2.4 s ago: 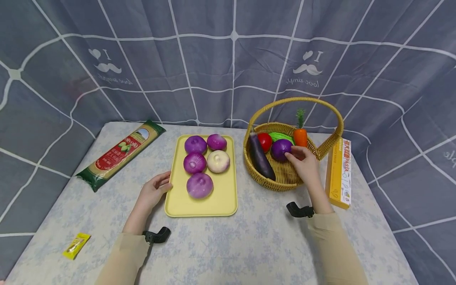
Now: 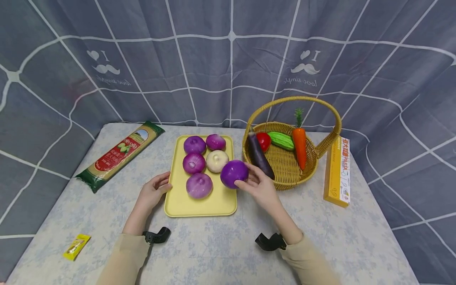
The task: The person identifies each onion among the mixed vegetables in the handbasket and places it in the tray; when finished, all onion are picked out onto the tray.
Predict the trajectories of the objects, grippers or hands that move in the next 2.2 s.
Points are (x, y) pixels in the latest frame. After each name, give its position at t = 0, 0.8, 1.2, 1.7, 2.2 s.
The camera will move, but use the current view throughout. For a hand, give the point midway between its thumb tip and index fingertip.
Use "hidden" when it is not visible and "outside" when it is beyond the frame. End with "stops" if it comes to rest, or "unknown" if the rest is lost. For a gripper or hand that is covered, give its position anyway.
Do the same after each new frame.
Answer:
dark purple onion: (234, 174) (224, 181) (222, 181) stops
right hand: (238, 173) (225, 178) (223, 177) (222, 177) (230, 178)

